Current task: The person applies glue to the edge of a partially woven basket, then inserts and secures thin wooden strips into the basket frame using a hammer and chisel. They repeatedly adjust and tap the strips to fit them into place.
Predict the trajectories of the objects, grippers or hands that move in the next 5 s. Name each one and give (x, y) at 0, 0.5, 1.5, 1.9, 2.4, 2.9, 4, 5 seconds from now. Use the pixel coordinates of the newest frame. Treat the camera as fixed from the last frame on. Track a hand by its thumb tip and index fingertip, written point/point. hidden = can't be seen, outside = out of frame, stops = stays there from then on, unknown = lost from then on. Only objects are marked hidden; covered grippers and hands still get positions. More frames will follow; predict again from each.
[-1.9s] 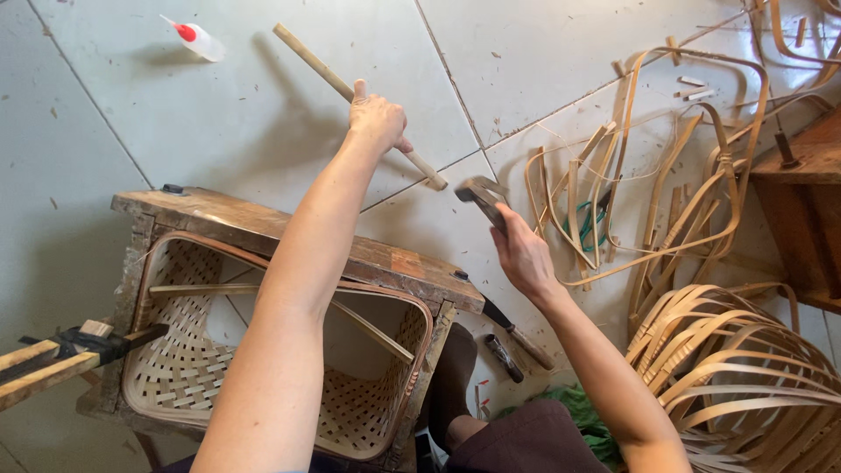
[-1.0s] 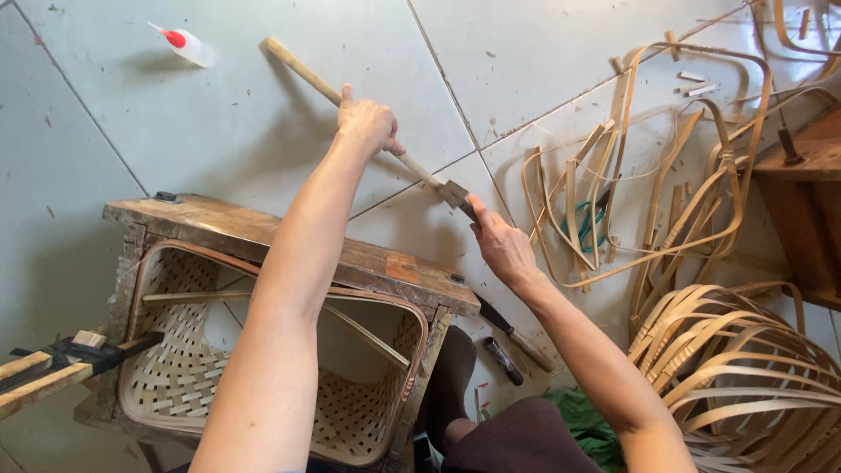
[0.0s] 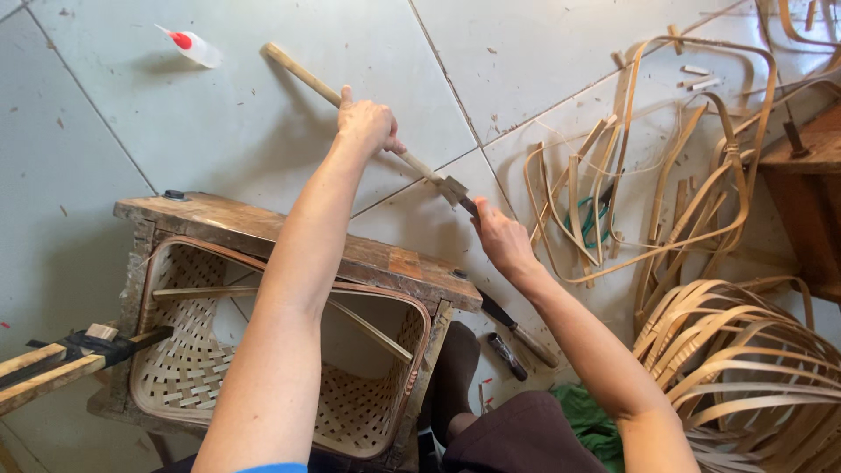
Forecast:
long bamboo strip: (352, 112) (322, 126) (313, 178) (314, 177) (313, 176) (332, 133) (342, 128) (348, 118)
wooden-handled hammer: (486, 226) (508, 231) (475, 243) (479, 236) (484, 237) (505, 235) (487, 240) (487, 241)
left hand: (400, 154)/(388, 143) (387, 165)/(385, 156) (378, 185)/(360, 181) (378, 185)/(362, 181) (377, 185)/(360, 179) (397, 150)/(399, 144) (404, 176)/(391, 164) (405, 172)/(394, 158)
right hand: (475, 216)/(480, 199) (488, 223)/(500, 205) (463, 235)/(468, 213) (466, 229)/(473, 212) (468, 231)/(474, 213) (488, 227)/(499, 210) (472, 230)/(477, 211) (469, 233)/(476, 221)

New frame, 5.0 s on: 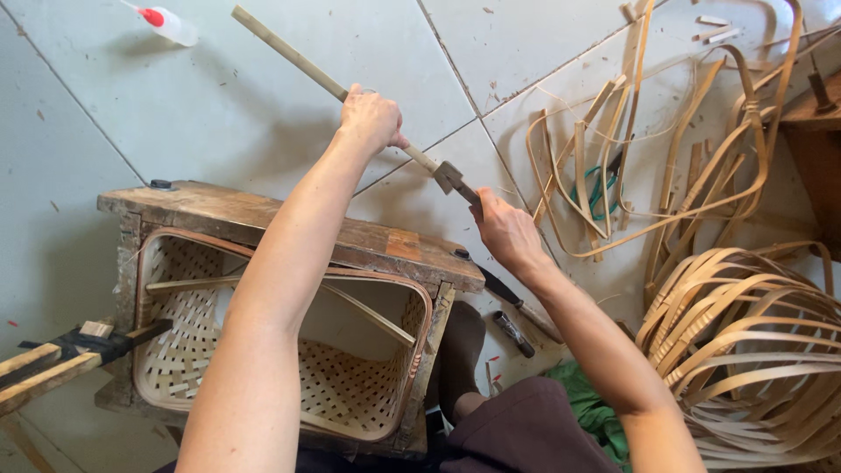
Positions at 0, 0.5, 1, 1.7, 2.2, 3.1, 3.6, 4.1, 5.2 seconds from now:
long bamboo strip: (342, 93) (337, 95) (333, 115) (340, 122) (438, 164) (545, 200) (573, 146) (383, 151) (338, 93)
wooden-handled hammer: (490, 217) (489, 214) (494, 216) (523, 226) (523, 226) (523, 226) (523, 226) (523, 226) (504, 211)
left hand: (403, 149)/(392, 134) (402, 148)/(390, 136) (396, 152)/(381, 145) (396, 150)/(423, 145) (483, 195)/(487, 184) (575, 179)/(592, 128) (644, 176)/(654, 169) (493, 182)/(485, 180) (407, 144)/(390, 132)
right hand: (472, 209)/(479, 196) (475, 202)/(482, 186) (475, 202)/(484, 186) (485, 193)/(492, 172) (534, 202)/(519, 198) (496, 219)/(487, 228) (602, 195)/(588, 181) (516, 209)/(510, 199) (478, 202)/(494, 189)

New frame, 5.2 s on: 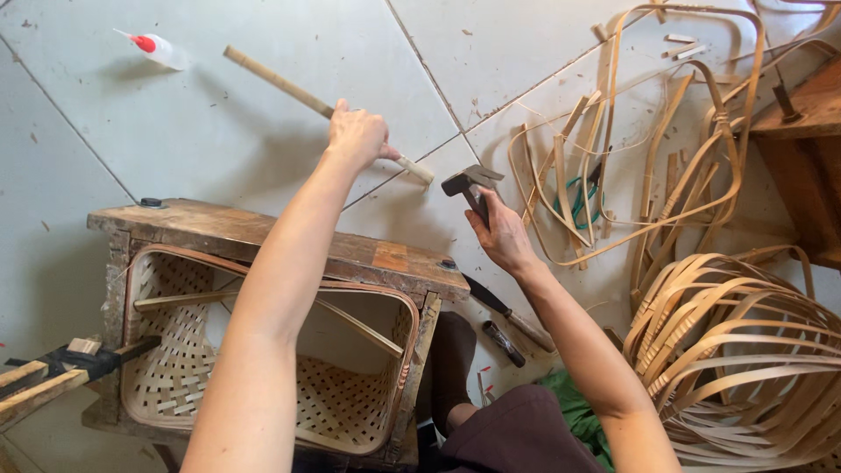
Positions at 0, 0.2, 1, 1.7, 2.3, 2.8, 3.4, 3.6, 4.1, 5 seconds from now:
long bamboo strip: (328, 112) (338, 104) (347, 100) (345, 96) (339, 107) (339, 112) stops
wooden-handled hammer: (491, 223) (483, 217) (479, 216) (476, 217) (481, 212) (476, 217) (478, 212) (480, 215) (473, 216) (520, 233)
right hand: (467, 215)/(482, 202) (458, 207)/(467, 189) (461, 204)/(469, 191) (456, 201)/(466, 188) (457, 196)/(468, 183) (453, 202)/(464, 194) (456, 196)/(464, 184) (454, 199)/(465, 190) (454, 198)/(464, 187) (477, 208)/(485, 199)

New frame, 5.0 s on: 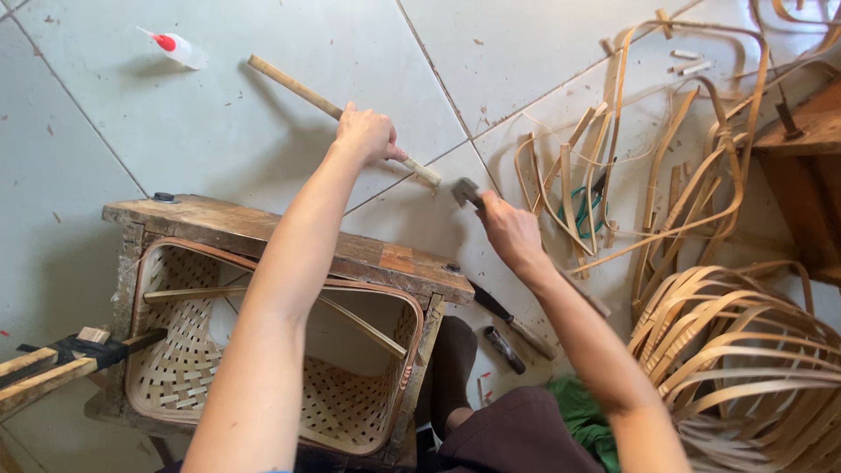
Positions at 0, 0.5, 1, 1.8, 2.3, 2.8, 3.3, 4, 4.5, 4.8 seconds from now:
long bamboo strip: (344, 118) (399, 169) (385, 209) outside (151, 450) (188, 415) (224, 380) (279, 319) (277, 309) (295, 283)
woven basket in wooden frame: (276, 342) (276, 342) (276, 342) (276, 342) (276, 342) (276, 342) (276, 342) (276, 342) (276, 342) (323, 283)
left hand: (406, 158)/(393, 146) (424, 187)/(443, 176) (422, 214)/(451, 203) (294, 370)/(278, 338) (405, 327)/(405, 316) (426, 329)/(422, 321) (438, 314)/(429, 305) (440, 296)/(444, 298) (429, 257)/(438, 261) (362, 295)/(354, 284)
right hand: (480, 214)/(489, 206) (484, 221)/(486, 197) (497, 247)/(496, 225) outside (164, 342)/(174, 319) (203, 308)/(227, 295) (238, 308)/(247, 290) (293, 254)/(297, 243) (325, 295)/(306, 279) (414, 368)/(405, 343)

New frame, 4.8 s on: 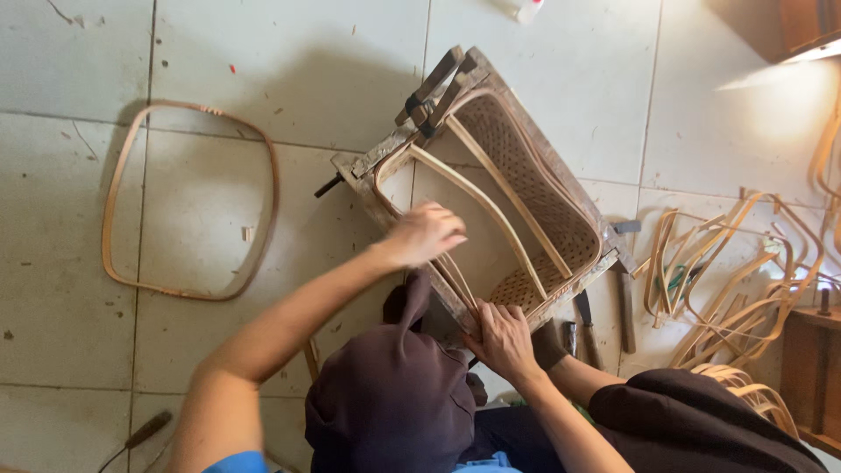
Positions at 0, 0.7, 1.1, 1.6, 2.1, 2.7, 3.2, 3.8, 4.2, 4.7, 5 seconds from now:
wooden-handled hammer: (626, 282) (626, 282) (626, 282) (626, 282) (617, 280) (690, 276) (715, 277) (722, 290) (641, 319) (677, 276) (677, 276)
woven basket in wooden frame: (486, 208) (491, 183) (503, 171) (492, 177) (477, 199) (498, 196) (505, 192) (498, 193) (475, 200) stops
short bent bamboo strip: (664, 259) (664, 259) (664, 259) (664, 259) (664, 259) (664, 259) (664, 259) (664, 259) (664, 259) (652, 262) (767, 290)
left hand: (465, 247)/(458, 236) (419, 240)/(430, 203) (469, 257)/(486, 217) (462, 251)/(480, 238) (466, 311)/(480, 271) (480, 298)/(495, 267) (488, 307)/(500, 269) (483, 306)/(491, 266) (468, 312)/(486, 276) (470, 318)/(484, 284) (477, 318)/(490, 284)
right hand: (472, 326)/(481, 301) (507, 280)/(511, 261) (637, 273)/(643, 254) (559, 279)/(547, 273) (591, 283)/(615, 269) (656, 280)/(657, 282) (637, 320)/(585, 275) (633, 334)/(642, 289) (567, 344)/(584, 330) (641, 314)/(648, 313) (749, 290)/(751, 286)

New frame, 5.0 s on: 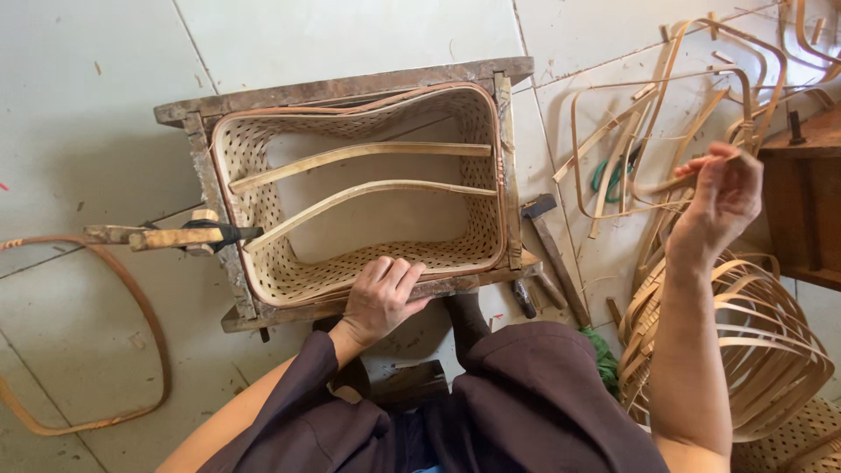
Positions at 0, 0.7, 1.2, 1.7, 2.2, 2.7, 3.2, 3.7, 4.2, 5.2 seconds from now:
woven basket in wooden frame: (360, 193) (369, 192) (377, 195) (371, 197) (373, 194) (371, 193) (370, 196) (372, 201) (348, 199) (376, 191)
short bent bamboo strip: (696, 177) (475, 194) (474, 196) (472, 192) (473, 191) (472, 194) (467, 183) (467, 184) (464, 178) (464, 178)
short bent bamboo strip: (612, 164) (612, 164) (612, 164) (612, 164) (612, 164) (612, 164) (612, 164) (612, 164) (612, 164) (546, 156)
left hand: (423, 301)/(419, 265) (431, 300)/(425, 265) (445, 300)/(429, 258) (395, 115)/(405, 106) (402, 105)/(405, 111) (395, 103)/(390, 103) (377, 119)/(372, 117) (370, 114)/(368, 115) (364, 117)/(359, 113) (407, 302)/(401, 265)
right hand: (695, 158)/(697, 152) (476, 86)/(463, 96) (468, 96)/(467, 112) (457, 107)/(462, 122) (454, 104)/(461, 118) (452, 111)/(459, 119) (425, 116)/(435, 80) (405, 114)/(399, 72) (473, 91)/(477, 64) (564, 74)/(544, 71)

